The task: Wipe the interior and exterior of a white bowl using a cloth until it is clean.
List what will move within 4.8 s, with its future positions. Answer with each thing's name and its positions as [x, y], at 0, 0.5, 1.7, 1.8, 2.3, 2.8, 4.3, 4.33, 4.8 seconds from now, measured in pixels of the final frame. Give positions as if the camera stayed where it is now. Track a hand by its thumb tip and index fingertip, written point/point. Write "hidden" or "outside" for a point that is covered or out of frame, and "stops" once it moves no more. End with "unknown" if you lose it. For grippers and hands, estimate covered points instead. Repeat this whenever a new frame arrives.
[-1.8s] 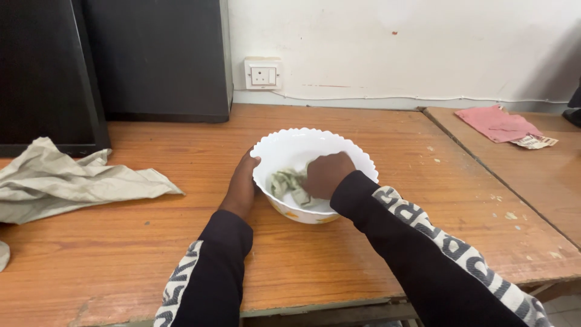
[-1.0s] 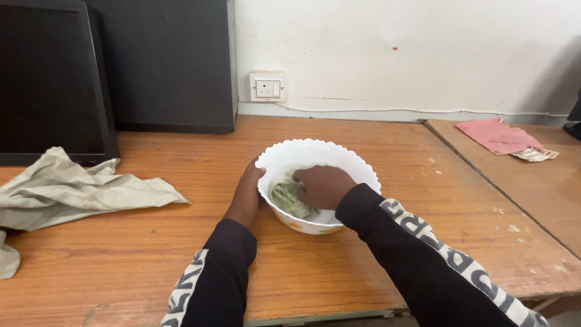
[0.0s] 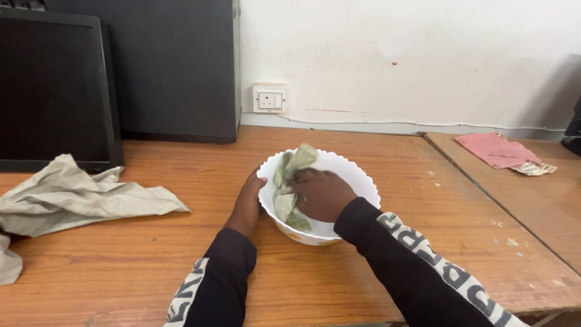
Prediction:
green checked cloth: [290, 182] [294, 205] [297, 177] [300, 171] [289, 188] [306, 160] [296, 181] [293, 185] [308, 183]
left hand: [262, 178]/[270, 163] [261, 179]/[270, 164] [262, 179]/[272, 164] [262, 178]/[272, 166] [264, 179]/[275, 170] [271, 184]/[281, 174] [268, 188]/[274, 176] stops
right hand: [298, 204]/[287, 189] [305, 206]/[318, 207] [302, 191]/[292, 173] [305, 183]/[304, 159] [298, 206]/[293, 189] [307, 179]/[310, 153] [299, 209]/[304, 181] [296, 213]/[298, 186] [307, 194]/[316, 194]

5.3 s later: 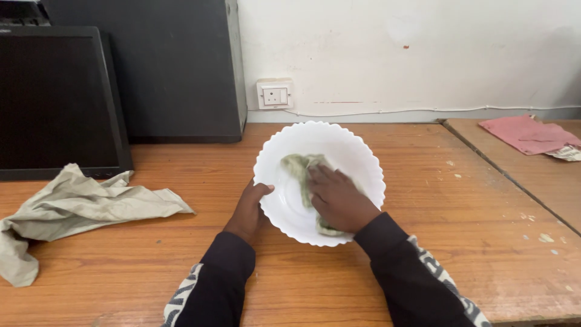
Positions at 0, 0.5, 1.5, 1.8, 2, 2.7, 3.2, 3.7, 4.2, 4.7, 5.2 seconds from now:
green checked cloth: [307, 179] [313, 210] [296, 181] [319, 149] [320, 167] [295, 195] [299, 177] [308, 175] [309, 167] [312, 167] [305, 170]
left hand: [269, 185]/[279, 170] [270, 184]/[280, 170] [269, 183]/[278, 171] [271, 183]/[280, 169] [271, 181]/[277, 167] [271, 183]/[280, 170] [272, 179]/[274, 157] [268, 173]/[264, 156] [270, 169]/[265, 149] [273, 168]/[269, 148] [274, 168]/[271, 148]
right hand: [318, 196]/[317, 186] [324, 207]/[323, 198] [308, 197]/[299, 177] [319, 204]/[301, 169] [321, 205]/[322, 154] [299, 213]/[304, 190] [302, 214]/[304, 178] [303, 208]/[310, 183] [304, 196]/[310, 179] [311, 186]/[313, 171] [312, 191]/[318, 174]

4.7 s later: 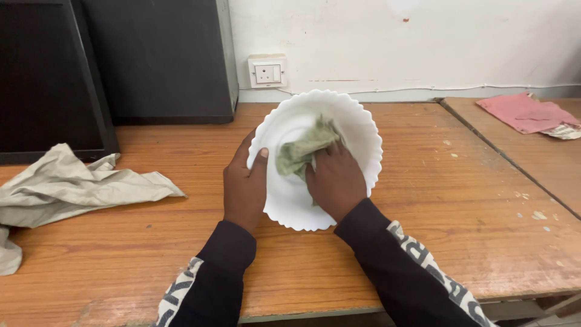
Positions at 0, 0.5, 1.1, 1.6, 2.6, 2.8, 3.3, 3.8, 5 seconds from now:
white scalloped bowl: [314, 160] [315, 159] [316, 158] [322, 161] [327, 162] [324, 159] [319, 160] [318, 160] [308, 155]
green checked cloth: [306, 149] [299, 152] [287, 149] [316, 125] [289, 151] [303, 213] [288, 157] [323, 133] [339, 162]
left hand: [266, 150]/[261, 129] [266, 150]/[262, 129] [267, 151]/[262, 129] [272, 152]/[267, 131] [272, 155]/[270, 132] [272, 152]/[269, 132] [267, 153]/[263, 134] [268, 153]/[263, 132] [257, 153]/[249, 136]
right hand: [305, 169]/[308, 154] [307, 174]/[312, 157] [308, 158]/[292, 123] [311, 145]/[311, 138] [298, 160]/[297, 163] [282, 189]/[300, 195] [283, 187]/[280, 140] [315, 163]/[325, 131] [296, 189]/[315, 207]

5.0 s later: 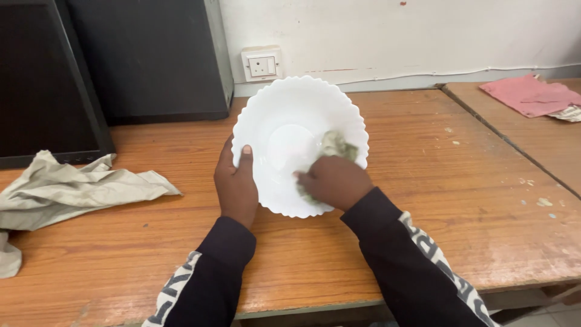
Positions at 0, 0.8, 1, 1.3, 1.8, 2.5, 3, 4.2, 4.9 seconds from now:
green checked cloth: [333, 153] [348, 149] [349, 113] [284, 149] [334, 114] [348, 143] [367, 154] [263, 159] [265, 152]
left hand: [248, 147]/[240, 131] [246, 146]/[237, 130] [260, 147]/[254, 125] [246, 144]/[239, 125] [259, 147]/[252, 126] [251, 145]/[245, 124] [247, 143]/[243, 123] [239, 143]/[233, 123] [245, 143]/[240, 123]
right hand: [290, 183]/[310, 200] [301, 168]/[317, 186] [296, 154]/[320, 111] [262, 191]/[254, 152] [292, 155]/[314, 113] [297, 151]/[309, 125] [304, 159]/[313, 169] [273, 164]/[262, 160] [260, 182]/[261, 168]

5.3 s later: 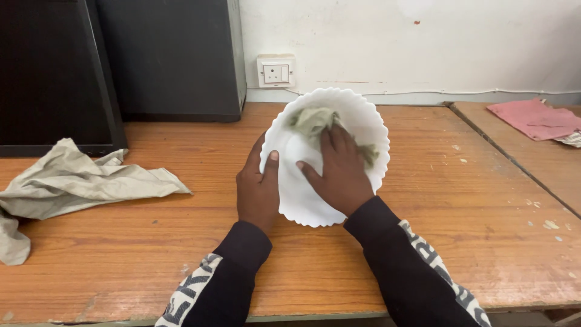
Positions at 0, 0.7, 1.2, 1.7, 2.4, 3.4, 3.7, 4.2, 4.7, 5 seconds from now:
green checked cloth: [321, 125] [310, 138] [319, 157] [310, 155] [292, 171] [315, 159] [286, 163] [289, 146] [289, 143] [302, 140]
right hand: [303, 165]/[326, 131] [310, 167]/[323, 133] [321, 165]/[319, 139] [316, 171]/[314, 146] [300, 187]/[295, 164] [308, 166]/[320, 139] [301, 197]/[285, 157] [297, 178]/[292, 136] [288, 182]/[285, 150] [302, 169]/[311, 140]

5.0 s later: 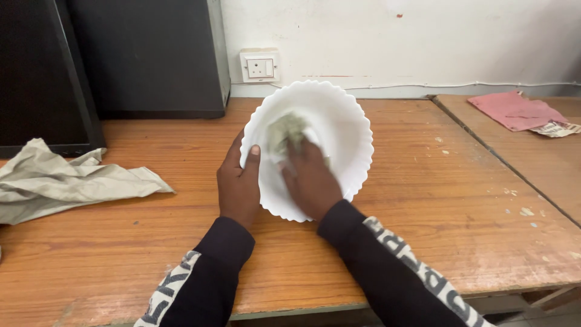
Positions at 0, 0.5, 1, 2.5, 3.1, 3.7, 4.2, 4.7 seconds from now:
green checked cloth: [287, 134] [278, 145] [274, 150] [298, 138] [271, 138] [303, 140] [274, 150] [302, 142]
right hand: [288, 164]/[296, 134] [278, 174]/[278, 167] [278, 178]/[276, 163] [294, 159]/[298, 132] [281, 179]/[268, 161] [304, 162]/[308, 129] [281, 182]/[275, 163] [293, 167]/[297, 150]

